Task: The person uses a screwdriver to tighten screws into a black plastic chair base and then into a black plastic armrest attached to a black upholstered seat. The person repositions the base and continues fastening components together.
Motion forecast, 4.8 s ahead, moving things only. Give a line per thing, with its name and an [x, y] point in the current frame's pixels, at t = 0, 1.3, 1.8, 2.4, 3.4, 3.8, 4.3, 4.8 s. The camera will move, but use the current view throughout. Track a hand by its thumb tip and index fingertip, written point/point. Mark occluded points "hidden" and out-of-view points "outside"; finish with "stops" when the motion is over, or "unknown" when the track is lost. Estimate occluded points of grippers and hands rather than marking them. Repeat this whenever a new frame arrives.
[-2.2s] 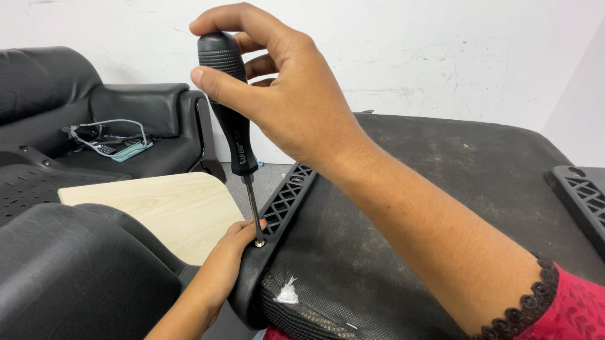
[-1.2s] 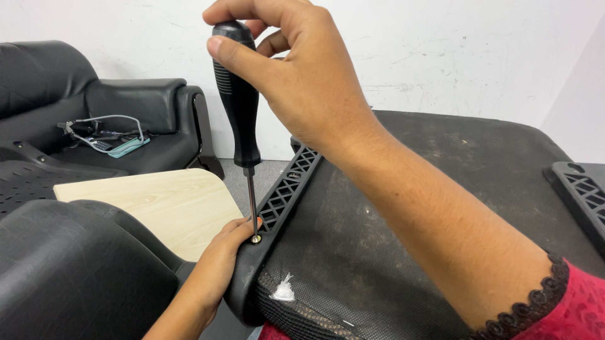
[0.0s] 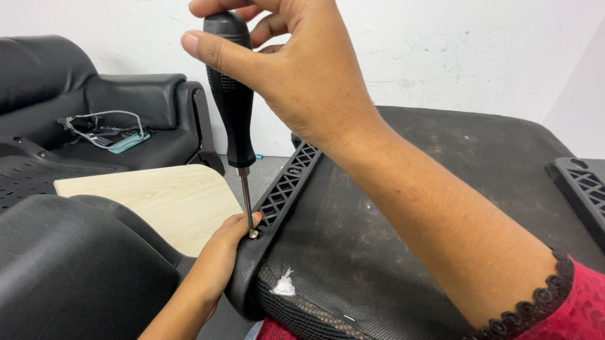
black-handled screwdriver: [237, 124] [241, 125] [241, 123] [242, 121] [248, 125] [241, 124] [249, 123] [251, 127]
right hand: [199, 49]/[208, 23] [210, 44]/[205, 22] [223, 39]/[212, 15] [225, 29]/[217, 1] [214, 56]/[227, 25] [219, 49]/[205, 11] [232, 39]/[223, 12] [220, 48]/[231, 20]

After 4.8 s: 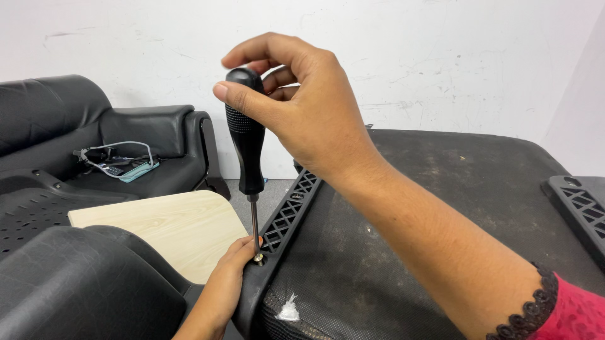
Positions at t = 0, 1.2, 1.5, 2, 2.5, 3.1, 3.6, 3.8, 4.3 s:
left hand: [254, 238]/[267, 245] [265, 235]/[265, 244] [265, 235]/[267, 244] [262, 236]/[268, 244] [259, 235]/[267, 242] [259, 237]/[265, 244] [257, 239]/[264, 245] [256, 239]/[263, 245] [267, 261]/[266, 243]
right hand: [220, 93]/[229, 67] [223, 130]/[208, 66] [205, 117]/[209, 73] [214, 106]/[212, 68] [232, 93]/[222, 56] [221, 91]/[223, 61] [217, 97]/[222, 75] [224, 90]/[223, 70] [215, 99]/[211, 55]

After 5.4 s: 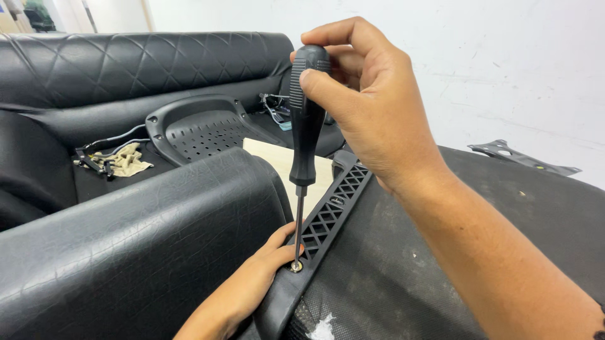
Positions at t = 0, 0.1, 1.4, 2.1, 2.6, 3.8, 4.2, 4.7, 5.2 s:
black-handled screwdriver: [304, 153] [305, 153] [299, 146] [302, 143] [297, 142] [302, 130] [311, 134] [339, 124] [344, 116]
left hand: [305, 242]/[304, 231] [304, 243]/[304, 232] [298, 236]/[308, 227] [294, 232]/[310, 225] [295, 228]/[309, 225] [311, 225]/[311, 221] [316, 227]/[319, 218] [325, 241]/[357, 202] [337, 205]/[335, 206]
right hand: [303, 73]/[302, 45] [306, 78]/[304, 47] [293, 70]/[280, 47] [301, 60]/[291, 35] [298, 61]/[305, 27] [277, 95]/[308, 55] [307, 95]/[311, 24] [326, 85]/[364, 27] [347, 81]/[365, 68]

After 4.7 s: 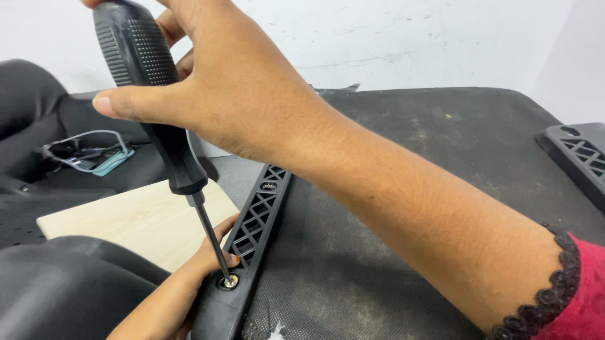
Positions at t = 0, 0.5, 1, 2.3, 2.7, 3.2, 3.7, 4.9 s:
black-handled screwdriver: [171, 144] [177, 129] [166, 129] [179, 138] [188, 133] [169, 134] [177, 132] [181, 135]
left hand: [247, 259]/[261, 198] [239, 216]/[242, 214] [247, 215]/[240, 218] [257, 211]/[256, 209] [232, 209]/[250, 211] [234, 212]/[248, 211] [233, 214]/[249, 207] [242, 219]/[249, 209]
right hand: [114, 106]/[127, 12] [149, 87]/[168, 62] [107, 69]/[120, 27] [114, 95]/[100, 9] [164, 86]/[142, 1] [128, 130]/outside [151, 122]/outside [164, 125]/[110, 7]

